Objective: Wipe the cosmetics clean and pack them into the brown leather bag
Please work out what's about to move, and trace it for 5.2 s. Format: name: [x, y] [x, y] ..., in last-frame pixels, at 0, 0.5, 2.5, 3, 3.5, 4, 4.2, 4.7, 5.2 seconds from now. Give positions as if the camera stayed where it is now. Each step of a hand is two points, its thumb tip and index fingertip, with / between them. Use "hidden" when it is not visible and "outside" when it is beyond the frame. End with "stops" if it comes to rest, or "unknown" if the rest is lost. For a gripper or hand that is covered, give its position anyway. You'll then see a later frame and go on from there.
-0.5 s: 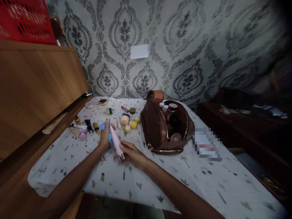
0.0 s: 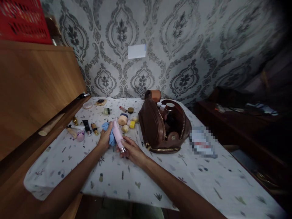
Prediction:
pink cosmetic tube with silver cap: [119, 137] [119, 132] [126, 147] [126, 139] [126, 139] [126, 139] [125, 140] [123, 138] [123, 137]
blue cleaning cloth: [110, 134] hidden [119, 139] [117, 138] [118, 140] [117, 142] [116, 142] [115, 140] [114, 139]
right hand: [120, 140]/[118, 140] [124, 138]/[125, 133] [123, 136]/[119, 145] [135, 134]/[126, 145] [133, 141]/[132, 148] [135, 145]/[130, 148] [132, 149]/[128, 142] [129, 142]/[129, 136] [132, 141]/[131, 141]

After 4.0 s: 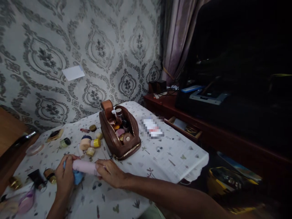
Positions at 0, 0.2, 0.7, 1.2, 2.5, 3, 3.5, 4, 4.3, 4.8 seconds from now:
pink cosmetic tube with silver cap: [85, 167] [85, 169] [84, 167] [82, 166] [83, 165] [82, 166] [78, 166] [83, 166] [83, 166] [85, 168]
blue cleaning cloth: [77, 176] [76, 177] [75, 176] [72, 176] stops
left hand: [72, 156]/[75, 160] [71, 156]/[76, 160] [68, 156]/[72, 160] [66, 157]/[70, 160] [64, 157]/[68, 160] [62, 158]/[67, 160] [62, 158]/[67, 159] [64, 158]/[69, 160] stops
right hand: [96, 168]/[93, 174] [93, 175]/[89, 169] [90, 168]/[93, 159] [91, 166]/[94, 164] [92, 172]/[91, 162] [95, 157]/[90, 162] [91, 168]/[90, 162] [89, 177]/[92, 159] [92, 178]/[92, 162] [96, 158]/[95, 168]

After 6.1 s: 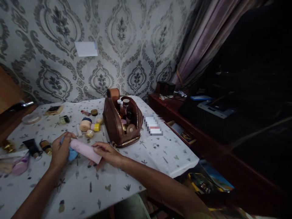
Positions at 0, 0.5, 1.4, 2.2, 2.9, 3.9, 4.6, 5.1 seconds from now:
pink cosmetic tube with silver cap: [85, 150] [84, 147] [86, 146] [86, 140] [90, 147] [132, 118] [122, 105] [116, 109]
blue cleaning cloth: [72, 153] [72, 153] [78, 153] [77, 155] [81, 163] hidden [106, 131] [105, 131]
left hand: [72, 134]/[74, 139] [71, 134]/[73, 137] [78, 131]/[84, 133] [91, 143]/[90, 139] [88, 143]/[88, 142] unknown
right hand: [92, 149]/[90, 150] [89, 164]/[90, 144] [92, 148]/[89, 154] [92, 145]/[96, 150] [89, 152]/[93, 137] [147, 116]/[145, 117] [125, 100]/[122, 101] [118, 104]/[116, 105]

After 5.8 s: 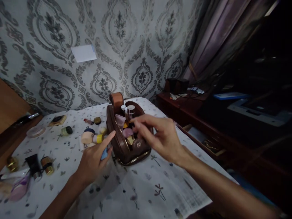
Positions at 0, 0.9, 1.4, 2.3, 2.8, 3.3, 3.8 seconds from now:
blue cleaning cloth: [104, 153] [80, 169] [78, 169] [79, 175] [89, 162] [84, 171] [74, 168]
left hand: [110, 148]/[114, 132] [77, 153]/[81, 138] [78, 149]/[80, 147] [82, 153]/[83, 156] [89, 161]/[88, 150] [90, 162]/[89, 164] [78, 156]/[73, 167]
right hand: [136, 125]/[131, 127] [85, 170]/[81, 172] [89, 172]/[84, 174] [90, 168]/[88, 164] [93, 169]/[92, 167] [84, 168]/[90, 163] [87, 161]/[92, 156]

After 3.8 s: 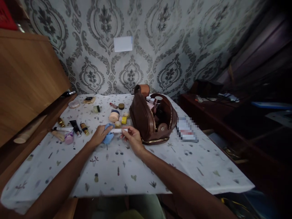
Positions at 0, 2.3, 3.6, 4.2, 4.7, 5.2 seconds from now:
blue cleaning cloth: [108, 134] [114, 141] [116, 144] [118, 147] [120, 148] [119, 150]
slim white cosmetic stick: [119, 131] [124, 132] [162, 112] [168, 114] [165, 116] hidden
left hand: [112, 127]/[106, 134] [115, 124]/[113, 131] [119, 126]/[117, 131] [125, 131]/[122, 137] [126, 135]/[124, 141] [125, 137]/[124, 142]
right hand: [122, 130]/[122, 130] [124, 132]/[123, 132] [173, 112]/[171, 108] [173, 111]/[172, 109] [165, 117]/[167, 119] [168, 120]/[167, 122]

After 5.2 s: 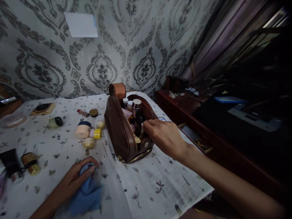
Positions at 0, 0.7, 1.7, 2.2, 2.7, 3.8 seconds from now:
right hand: [149, 128]/[148, 132] [152, 126]/[147, 129] [150, 126]/[151, 129] [149, 133]/[152, 135] [152, 132]/[153, 136] [152, 134]/[152, 138]

